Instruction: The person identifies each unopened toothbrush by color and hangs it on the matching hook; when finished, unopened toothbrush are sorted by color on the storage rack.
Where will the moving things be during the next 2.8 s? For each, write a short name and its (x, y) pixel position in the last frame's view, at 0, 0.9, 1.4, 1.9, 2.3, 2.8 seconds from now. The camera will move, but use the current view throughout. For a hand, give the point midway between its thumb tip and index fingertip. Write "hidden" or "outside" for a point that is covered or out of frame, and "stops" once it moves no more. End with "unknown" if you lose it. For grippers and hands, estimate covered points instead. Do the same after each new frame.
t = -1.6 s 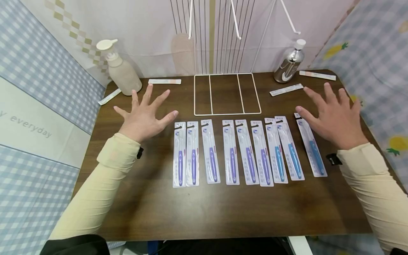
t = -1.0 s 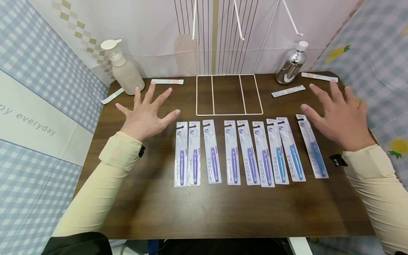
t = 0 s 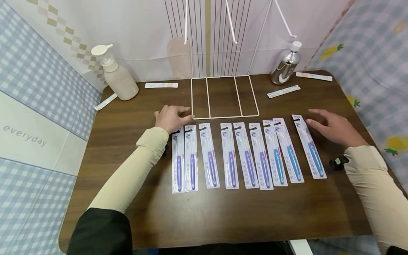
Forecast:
packaged blue toothbrush: (309, 147) (309, 147) (309, 138) (301, 87) (291, 72) (282, 68)
right hand: (309, 116) (304, 126) (306, 117) (311, 69) (302, 51) (292, 50)

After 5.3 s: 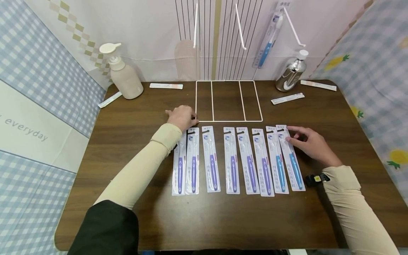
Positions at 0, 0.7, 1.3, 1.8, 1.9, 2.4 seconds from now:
packaged blue toothbrush: (291, 158) (294, 150) (306, 85) (292, 82) (289, 81) (275, 54)
right hand: (288, 133) (293, 128) (319, 68) (304, 61) (300, 60) (285, 36)

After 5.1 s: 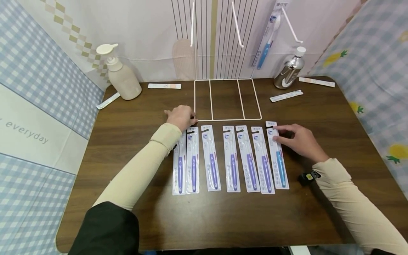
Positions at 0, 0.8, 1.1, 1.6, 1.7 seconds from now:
packaged blue toothbrush: (277, 155) (296, 79) (294, 79) (279, 65) (277, 59)
right hand: (276, 133) (308, 57) (306, 55) (289, 45) (287, 41)

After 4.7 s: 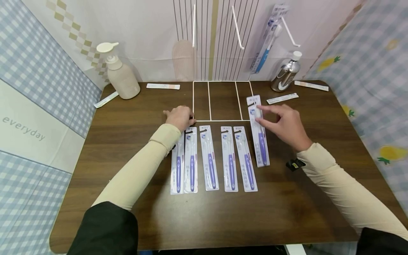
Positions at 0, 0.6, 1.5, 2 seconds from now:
packaged purple toothbrush: (258, 132) (248, 88) (230, 64) (229, 46)
right hand: (259, 114) (253, 68) (237, 45) (234, 28)

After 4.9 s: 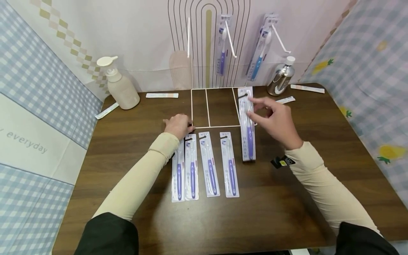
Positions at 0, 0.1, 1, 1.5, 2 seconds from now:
packaged purple toothbrush: (247, 125) (247, 111) (227, 83) (223, 59) hidden
right hand: (249, 107) (250, 94) (233, 64) (228, 42) unknown

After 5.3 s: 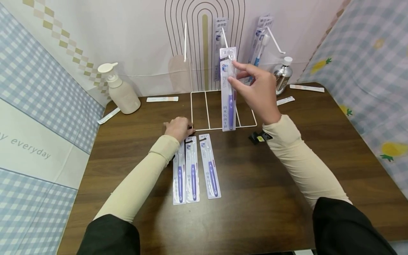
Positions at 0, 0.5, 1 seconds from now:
packaged purple toothbrush: (228, 91) (220, 63) hidden
right hand: (232, 69) (225, 47) unknown

